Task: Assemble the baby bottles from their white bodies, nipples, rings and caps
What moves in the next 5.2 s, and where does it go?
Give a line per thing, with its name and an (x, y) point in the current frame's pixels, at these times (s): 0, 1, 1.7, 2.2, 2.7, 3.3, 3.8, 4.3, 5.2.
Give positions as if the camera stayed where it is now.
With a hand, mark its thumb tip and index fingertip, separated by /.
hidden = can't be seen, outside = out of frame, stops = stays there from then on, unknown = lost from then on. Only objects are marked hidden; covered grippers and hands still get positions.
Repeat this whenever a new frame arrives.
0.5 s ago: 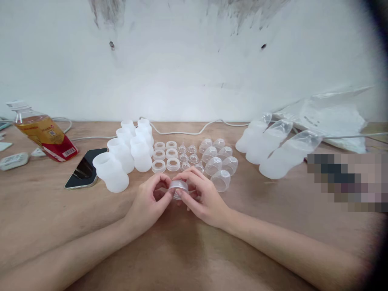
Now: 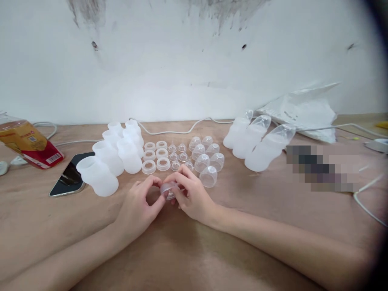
clear silicone nipple: (169, 192) (163, 186) (167, 185) (168, 196) (168, 194) (166, 185) (167, 181) (165, 184) (170, 182)
left hand: (163, 191)/(163, 190) (157, 196)/(158, 199) (166, 190)/(164, 194) (167, 192)/(162, 200) (168, 188)/(161, 198) (171, 197)/(163, 198) (173, 188)/(161, 193) (170, 192)/(158, 198) (165, 185)/(165, 192)
right hand: (174, 188)/(164, 187) (172, 197)/(168, 188) (167, 193)/(168, 188) (171, 194)/(171, 190) (174, 193)/(170, 188) (176, 197)/(167, 184) (174, 195)/(168, 180) (177, 198)/(169, 185) (172, 189)/(173, 187)

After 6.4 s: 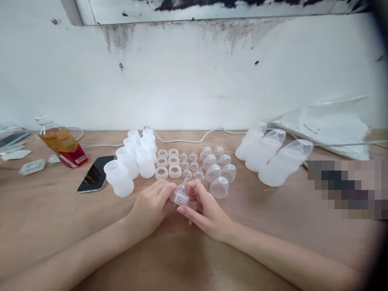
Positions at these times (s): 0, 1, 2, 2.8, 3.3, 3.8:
translucent screw ring: (179, 198) (180, 195) (195, 200) (196, 214) (186, 195) (187, 195)
clear silicone nipple: (182, 188) (188, 195) (206, 200) (207, 210) (196, 189) (197, 190)
white bottle body: (119, 179) (162, 198) (162, 208) (164, 221) (158, 209) (157, 209)
smartphone with timer display: (346, 187) (346, 187) (346, 187) (346, 187) (335, 180) (331, 208)
left hand: (173, 195)/(178, 194) (154, 204)/(156, 184) (162, 210)/(173, 195) (160, 227)/(173, 204) (158, 214)/(165, 190) (159, 215)/(166, 191)
right hand: (180, 207)/(188, 197) (179, 206)/(180, 189) (195, 220)/(186, 191) (201, 189)/(212, 230) (318, 173)/(370, 174) (308, 210)/(356, 189)

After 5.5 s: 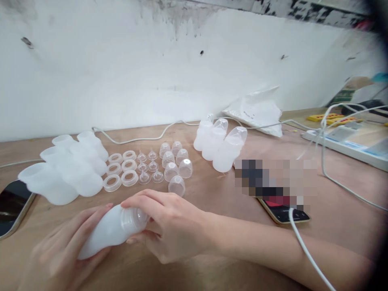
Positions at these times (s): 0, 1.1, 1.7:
translucent screw ring: (131, 219) (130, 179) (143, 192)
clear silicone nipple: (141, 217) (137, 172) (152, 186)
white bottle body: (103, 233) (107, 203) (115, 212)
clear dome cap: (176, 186) (150, 177) (140, 190)
left hand: (105, 233)/(109, 210) (91, 214)/(95, 199) (95, 231)/(104, 206)
right hand: (132, 237)/(122, 207) (154, 172)/(151, 165) (139, 195)/(142, 179)

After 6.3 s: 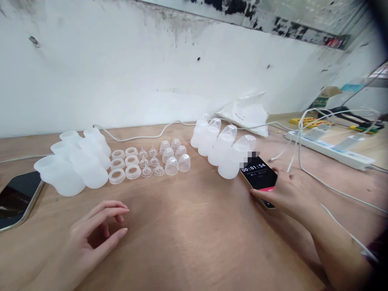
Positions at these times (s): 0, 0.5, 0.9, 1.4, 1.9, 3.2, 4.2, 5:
smartphone with timer display: (261, 179) (261, 174) (261, 169) stops
translucent screw ring: (133, 171) (133, 171) (133, 171) (133, 171) (133, 171) (131, 187) (135, 192) (134, 186)
clear silicone nipple: (159, 171) (159, 171) (159, 171) (159, 171) (159, 171) (150, 194) (139, 190) (136, 190)
left hand: (123, 228)/(126, 216) (121, 226)/(128, 215) (121, 227)/(129, 216) (124, 244)/(130, 199) (125, 244)/(131, 201) (127, 195)/(126, 180) (134, 200)/(133, 186) (129, 187)/(128, 184)

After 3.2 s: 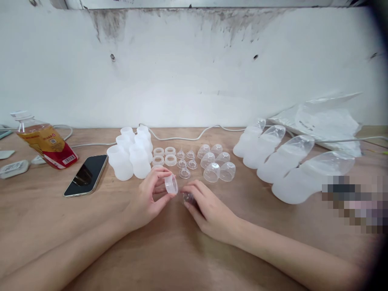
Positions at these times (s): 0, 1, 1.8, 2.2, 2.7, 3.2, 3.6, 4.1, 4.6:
translucent screw ring: (172, 185) (175, 190) (174, 185) (177, 189) (173, 189) (174, 196) (176, 197) (174, 199) (175, 189)
clear silicone nipple: (189, 196) (181, 190) (175, 189) (177, 193) (174, 181) (173, 187) (173, 188) (173, 191) (173, 180)
left hand: (172, 192)/(172, 177) (177, 198)/(178, 184) (174, 185)/(172, 181) (173, 189)/(173, 187) (169, 191)/(168, 189) (167, 193)/(168, 197) (177, 196)/(174, 177) (175, 185)/(167, 188) (170, 193)/(169, 191)
right hand: (190, 201)/(181, 195) (184, 196)/(175, 181) (179, 185)/(172, 179) (181, 188)/(176, 188) (181, 194)/(177, 190) (184, 197)/(179, 195) (184, 196)/(177, 195) (184, 197)/(179, 198) (182, 192)/(182, 189)

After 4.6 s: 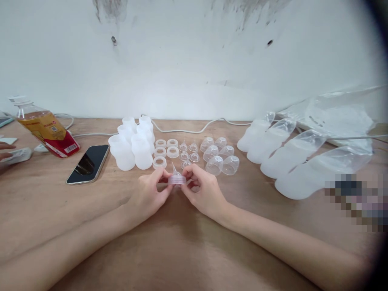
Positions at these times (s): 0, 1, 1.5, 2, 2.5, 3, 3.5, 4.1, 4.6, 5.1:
translucent screw ring: (177, 180) (181, 183) (177, 179) (180, 175) (183, 171) (186, 169) (194, 169) (191, 172) (191, 176) (192, 176)
clear silicone nipple: (175, 172) (181, 181) (179, 170) (186, 169) (190, 167) (193, 166) (202, 166) (199, 171) (200, 175) (202, 176)
white bottle body: (142, 153) (142, 153) (142, 153) (142, 153) (161, 178) (170, 189) (168, 179) stops
left hand: (172, 184)/(171, 182) (176, 183)/(179, 181) (170, 179)/(173, 177) (150, 150)/(141, 127) (172, 172)/(162, 142) (182, 209)/(183, 182) (175, 191)/(172, 172) (170, 186)/(168, 170) (170, 185)/(167, 169) (167, 188)/(168, 170)
right hand: (184, 183)/(184, 181) (180, 182)/(178, 180) (175, 188)/(180, 165) (182, 175)/(184, 158) (187, 171)/(184, 162) (191, 167)/(186, 163) (198, 173)/(191, 158) (191, 181)/(187, 163) (192, 185)/(185, 167) (189, 181)/(186, 168)

